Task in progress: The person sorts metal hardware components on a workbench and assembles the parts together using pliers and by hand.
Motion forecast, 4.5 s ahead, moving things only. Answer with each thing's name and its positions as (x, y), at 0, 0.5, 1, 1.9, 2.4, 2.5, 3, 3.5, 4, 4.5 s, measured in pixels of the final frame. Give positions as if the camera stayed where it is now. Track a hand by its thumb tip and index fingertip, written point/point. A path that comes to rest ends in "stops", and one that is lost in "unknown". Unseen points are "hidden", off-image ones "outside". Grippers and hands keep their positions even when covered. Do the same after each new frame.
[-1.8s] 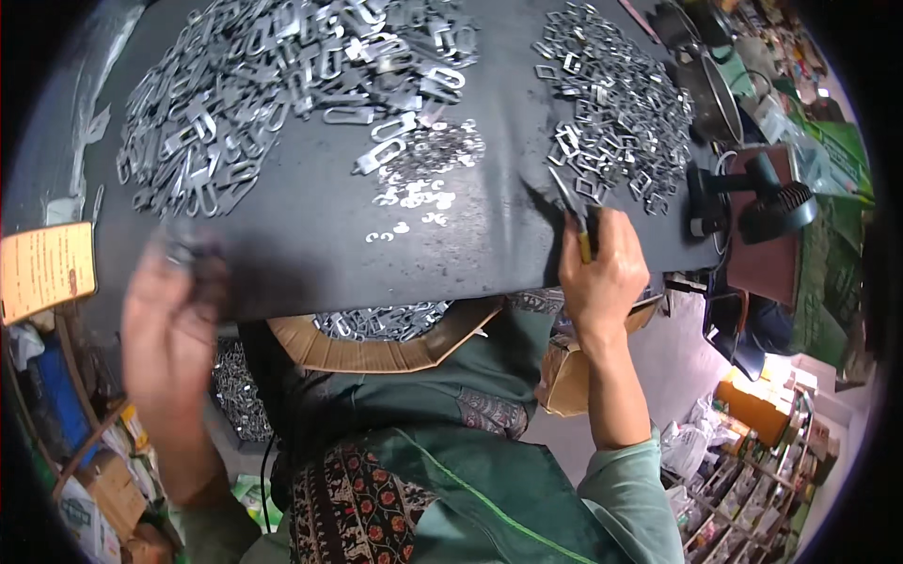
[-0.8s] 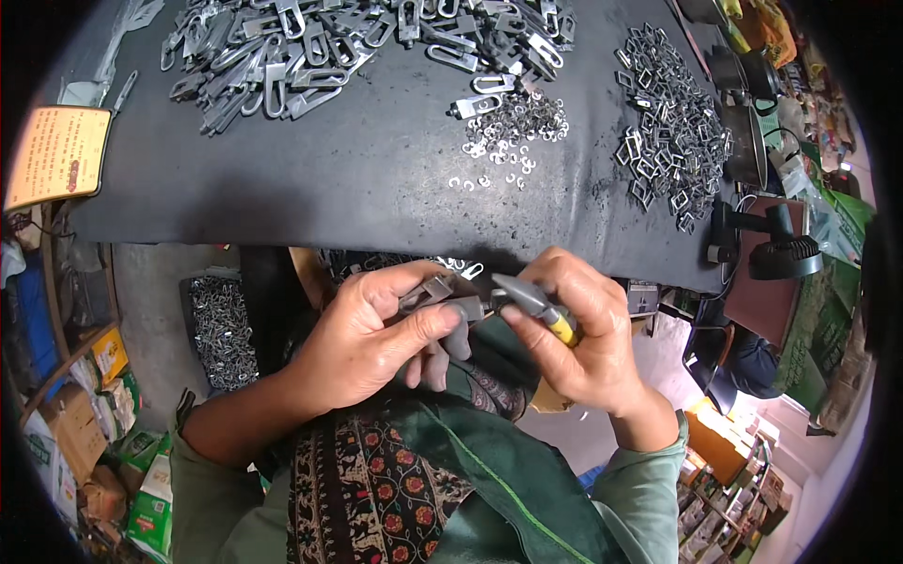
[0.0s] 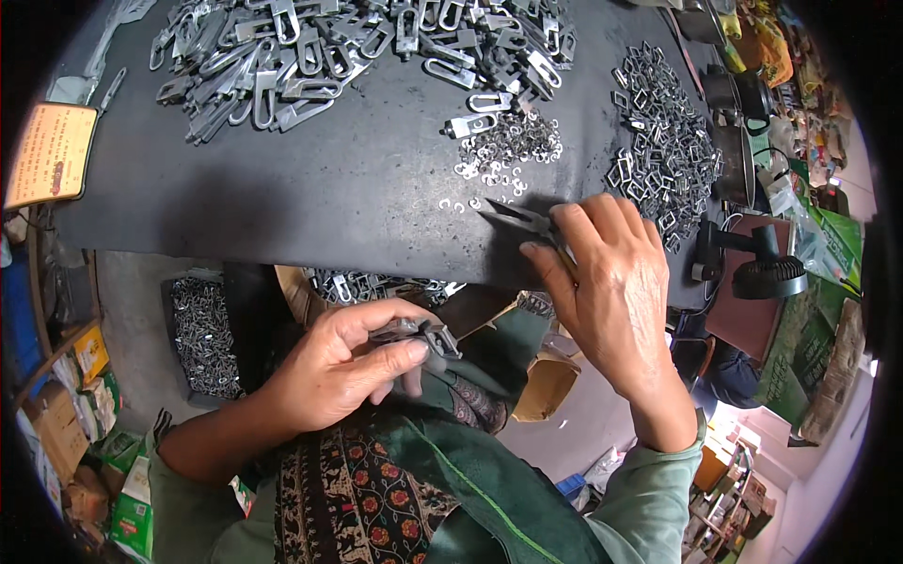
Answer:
yellow-handled needle-nose pliers: (543, 227) (536, 225) (520, 308) (548, 280) (538, 274) (538, 274) (547, 267) (537, 291) (529, 300) (532, 304)
slotted metal hasp plate: (409, 336) (409, 325) (418, 331) (431, 286) (437, 283) (440, 283) (439, 280) (437, 283) (446, 289) (451, 291)
slotted metal hasp plate: (392, 331) (383, 323) (385, 322) (396, 284) (403, 282) (406, 281) (407, 276) (402, 287) (413, 293) (424, 295)
rectangular metal loop: (442, 341) (442, 325) (448, 333) (463, 286) (472, 282) (474, 282) (475, 279) (476, 284) (480, 291) (487, 290)
left hand: (423, 345)/(443, 328) (425, 342)/(432, 321) (429, 344)/(442, 326) (444, 298)/(450, 276) (454, 294)/(463, 266) (456, 291)/(460, 260) (454, 289)/(462, 265) (457, 303)/(460, 272) (469, 304)/(469, 276) (473, 305)/(475, 283)
right hand: (539, 252)/(568, 234) (533, 250)/(564, 238) (532, 346)/(552, 272) (549, 306)/(567, 256) (537, 301)/(554, 243) (543, 297)/(555, 243) (549, 294)/(560, 243) (521, 319)/(547, 266) (523, 331)/(548, 286) (527, 333)/(554, 293)

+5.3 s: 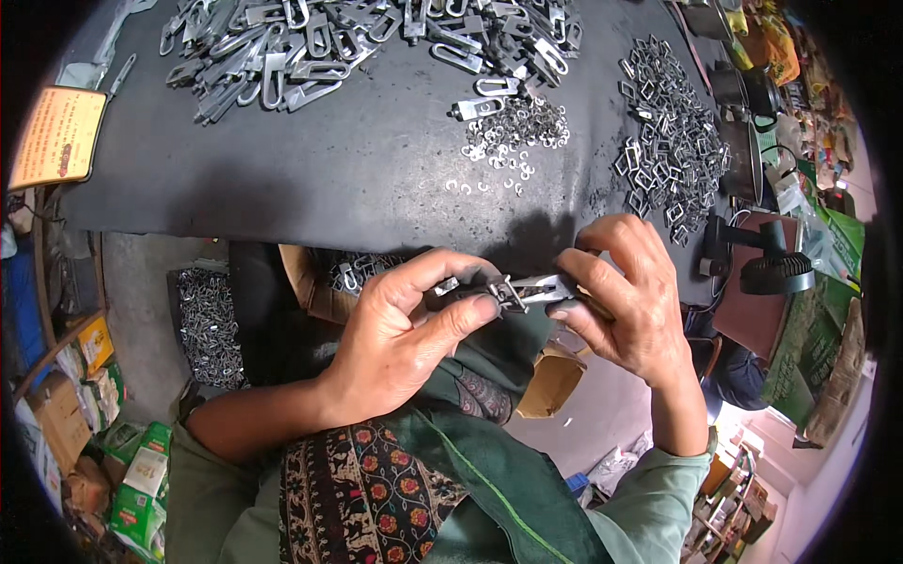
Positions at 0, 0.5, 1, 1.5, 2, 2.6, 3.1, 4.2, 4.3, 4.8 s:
yellow-handled needle-nose pliers: (559, 288) (559, 287) (537, 313) (657, 212) (645, 232) (528, 339) (470, 358) (516, 175) (515, 181) (514, 258)
slotted metal hasp plate: (477, 292) (477, 286) (444, 305) hidden hidden hidden hidden hidden hidden hidden
slotted metal hasp plate: (446, 286) (447, 281) (417, 301) (396, 310) (458, 320) (464, 341) (411, 351) (393, 304) (397, 297) (403, 282)
rectangular metal loop: (506, 295) (509, 288) (468, 313) hidden hidden hidden hidden hidden hidden hidden
rectangular metal loop: hidden hidden hidden hidden hidden hidden hidden (434, 305) (436, 297) (439, 284)
small metal C-clip: hidden hidden hidden hidden hidden (452, 185) (452, 185) (444, 188) (442, 193) (436, 279)
left hand: (489, 307)/(497, 288) (492, 299)/(497, 279) (453, 325)/(463, 296) (396, 300)/(408, 292) (459, 324)/(468, 317) (478, 346)/(486, 353) (428, 365)/(449, 358) (414, 316)/(423, 293) (414, 311)/(425, 283) (415, 298)/(433, 278)
right hand: (552, 313)/(567, 262) (545, 306)/(569, 265) (541, 327)/(566, 294) (642, 216)/(658, 238) (632, 236)/(643, 246) (523, 353)/(530, 335) (470, 380)/(480, 350) (535, 196)/(530, 153) (535, 198)/(537, 160) (523, 286)/(537, 216)

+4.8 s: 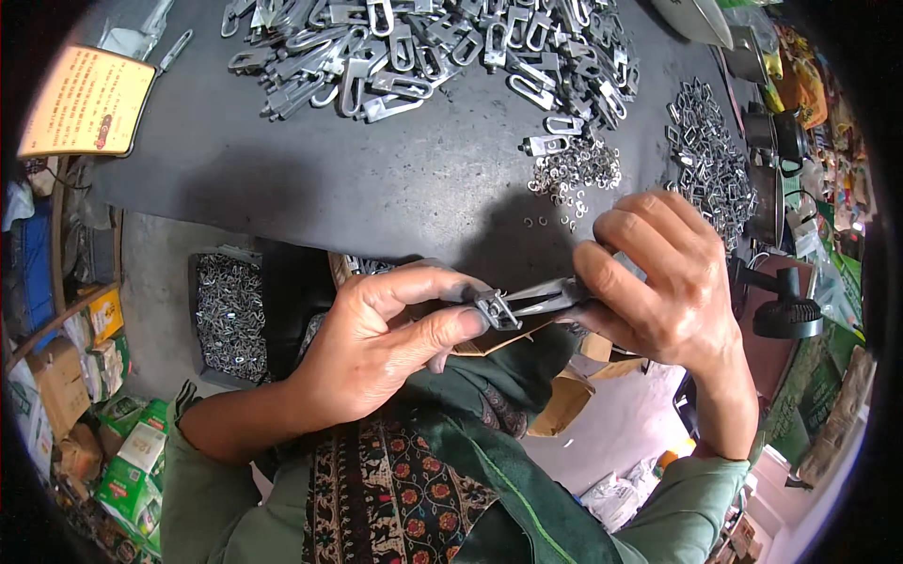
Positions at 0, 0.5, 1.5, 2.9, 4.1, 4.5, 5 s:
yellow-handled needle-nose pliers: (567, 293) (550, 361) (672, 239) (614, 260) (582, 325) (564, 357) (688, 223)
slotted metal hasp plate: (463, 305) (466, 367) hidden hidden hidden hidden hidden
slotted metal hasp plate: hidden hidden (468, 274) (494, 345) (512, 325) (493, 344) hidden
slotted metal hasp plate: hidden hidden (437, 237) (473, 332) (490, 313) (475, 334) (420, 318)
rectangular metal loop: (497, 310) (497, 367) hidden hidden hidden hidden hidden
rectangular metal loop: hidden hidden hidden (519, 359) (535, 335) (514, 357) hidden
left hand: (474, 322)/(489, 303) (441, 306)/(445, 255) (449, 266)/(468, 231) (498, 357)/(510, 346) (529, 338)/(532, 326) (502, 365)/(512, 350) (425, 316)/(436, 305)
right hand: (571, 319)/(594, 258) (555, 379)/(578, 343) (668, 252)/(681, 249) (605, 283)/(631, 256) (587, 343)/(607, 302) (573, 369)/(596, 346) (680, 235)/(693, 238)

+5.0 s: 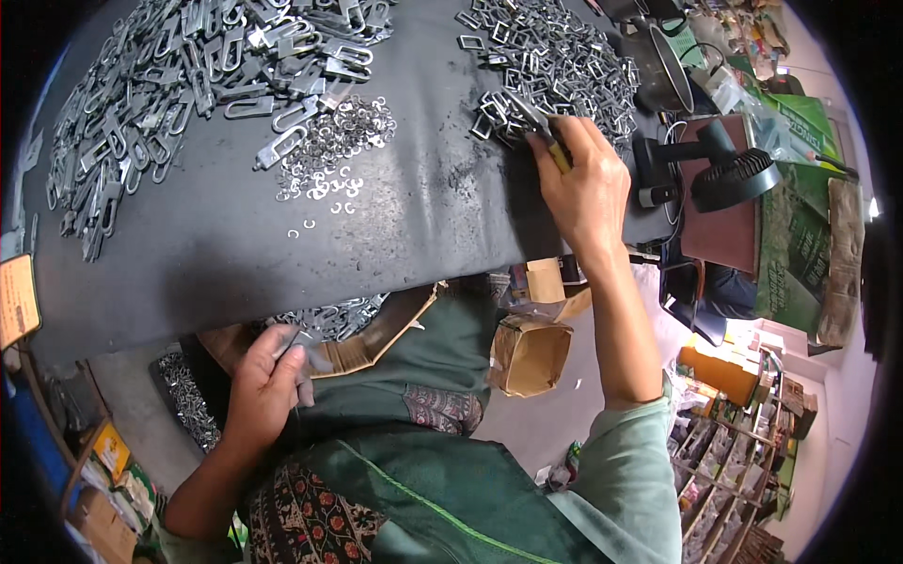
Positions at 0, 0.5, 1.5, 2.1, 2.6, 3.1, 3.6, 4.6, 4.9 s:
yellow-handled needle-nose pliers: (542, 125) (453, 265) (364, 190) (370, 224) (374, 285) (398, 336) (456, 314) (529, 172) (411, 289)
slotted metal hasp plate: (299, 352) (367, 331) (316, 387) (289, 348) (284, 331) (303, 369) hidden hidden hidden
slotted metal hasp plate: hidden hidden hidden hidden hidden hidden hidden (194, 288) (329, 337)
rectangular metal loop: hidden (412, 291) (354, 390) (313, 343) (311, 329) (342, 361) hidden hidden hidden
small metal C-clip: (293, 234) (293, 234) (305, 231) (306, 261) (312, 325) hidden hidden hidden hidden
left hand: (299, 349)/(312, 333) (363, 342)/(374, 326) (336, 397)/(345, 376) (299, 370)/(309, 339) (290, 350)/(309, 324) (319, 382)/(322, 353) (167, 149)/(136, 120) (194, 303)/(199, 266) (345, 367)/(347, 328)
right hand: (538, 142)/(556, 139) (423, 303)/(436, 294) (390, 205)/(370, 161) (394, 226)/(378, 182) (398, 305)/(378, 245) (413, 354)/(410, 303) (465, 328)/(481, 305) (520, 184)/(531, 177) (394, 321)/(400, 320)

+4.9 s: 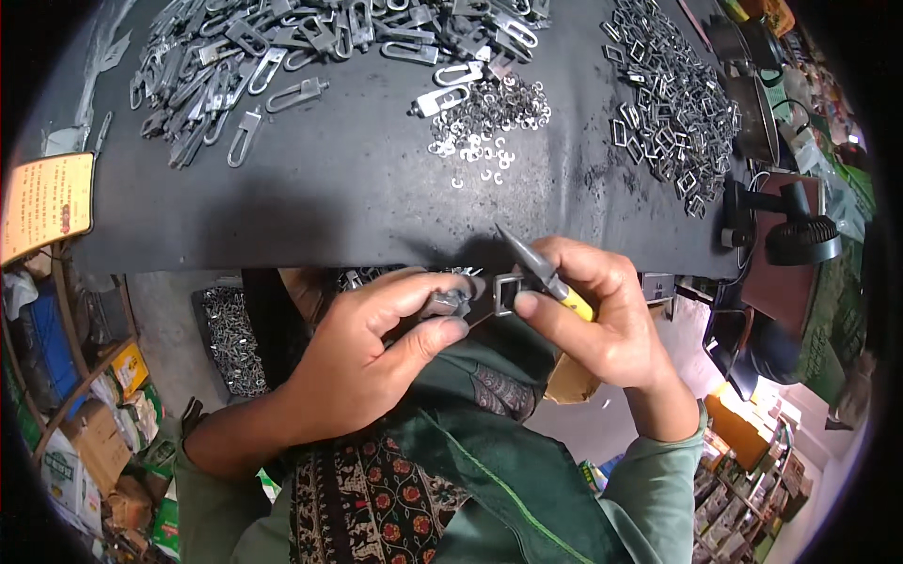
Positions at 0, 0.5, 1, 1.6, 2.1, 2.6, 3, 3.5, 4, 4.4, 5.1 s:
yellow-handled needle-nose pliers: (545, 274) (533, 278) (514, 297) (516, 258) (527, 165) (521, 158) (520, 176) (523, 280) (525, 287) (537, 321) (628, 138)
slotted metal hasp plate: (446, 302) (458, 312) (456, 335) (420, 323) (414, 329) (412, 335) (410, 319) (423, 300) (437, 304) (447, 324) hidden
slotted metal hasp plate: hidden hidden hidden hidden (384, 325) (387, 326) (381, 314) (391, 297) (407, 302) (417, 321) (387, 305)
rectangular metal loop: (508, 293) (504, 298) (490, 319) (459, 314) (443, 333) (447, 334) (443, 317) (456, 299) (465, 309) (476, 331) hidden
left hand: (458, 335)/(465, 297) (452, 324)/(468, 305) (446, 340)/(462, 317) (424, 341)/(446, 314) (418, 341)/(433, 321) (427, 355)/(431, 329) (425, 341)/(430, 312) (435, 321)/(449, 293) (440, 320)/(455, 300) (447, 342)/(458, 323) (380, 300)/(393, 293)
right hand: (522, 300)/(526, 300) (522, 307)/(529, 301) (513, 337)/(508, 318) (509, 308)/(544, 249) (546, 185)/(541, 142) (550, 159)/(530, 127) (546, 194)/(545, 151) (531, 303)/(540, 245) (543, 300)/(546, 253) (546, 333)/(566, 290) (621, 148)/(647, 162)

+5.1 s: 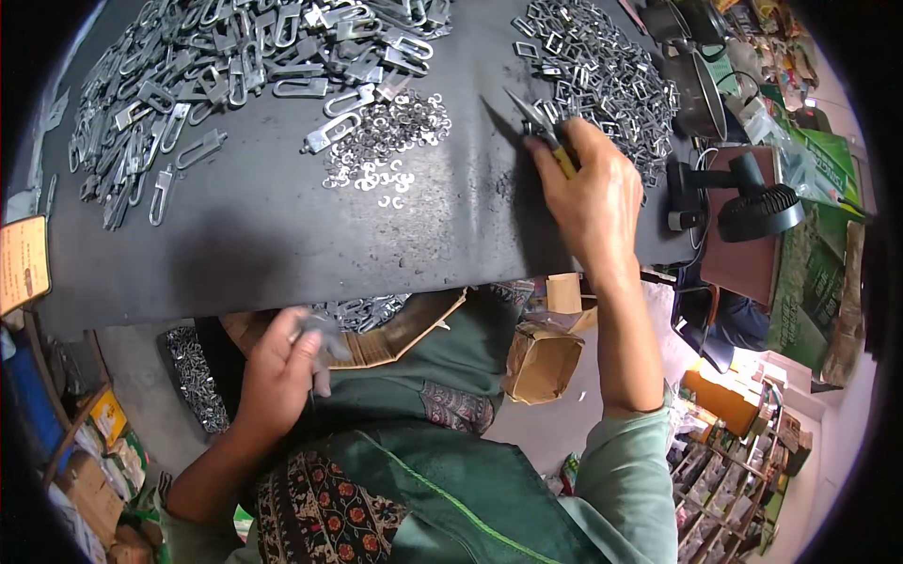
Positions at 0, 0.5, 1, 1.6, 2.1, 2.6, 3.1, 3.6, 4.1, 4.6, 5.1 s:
yellow-handled needle-nose pliers: (547, 134) (559, 127) (482, 274) (430, 359) (458, 212) (443, 298) (436, 311) (436, 324) (588, 169) (577, 145) (474, 286)
slotted metal hasp plate: (322, 336) (389, 321) (401, 320) (374, 369) (360, 366) (343, 334) (334, 332) (343, 339) hidden hidden hidden
bunch of slotted metal hasp plates: hidden hidden hidden hidden hidden hidden hidden hidden (105, 86) (318, 315) (373, 322)
rectangular metal loop: hidden hidden (443, 293) (416, 336) (394, 369) (373, 338) (366, 330) (369, 332) hidden hidden hidden
small metal C-clip: hidden hidden hidden (392, 200) (392, 200) (371, 319) hidden hidden hidden hidden hidden
left hand: (313, 332)/(327, 323) (391, 336)/(393, 314) (393, 326)/(410, 308) (390, 385)/(409, 360) (376, 383)/(385, 361) (347, 355)/(362, 339) (347, 345)/(365, 317) (194, 118)/(218, 61) (91, 72)/(109, 52) (330, 331)/(339, 285) (381, 324)/(394, 309)
right hand: (541, 146)/(570, 156) (563, 145)/(576, 144) (451, 302)/(468, 296) (428, 377)/(435, 347) (465, 237)/(484, 212) (459, 308)/(470, 256) (452, 329)/(454, 278) (455, 343)/(457, 309) (578, 183)/(598, 192) (578, 161)/(598, 169) (442, 316)/(457, 311)

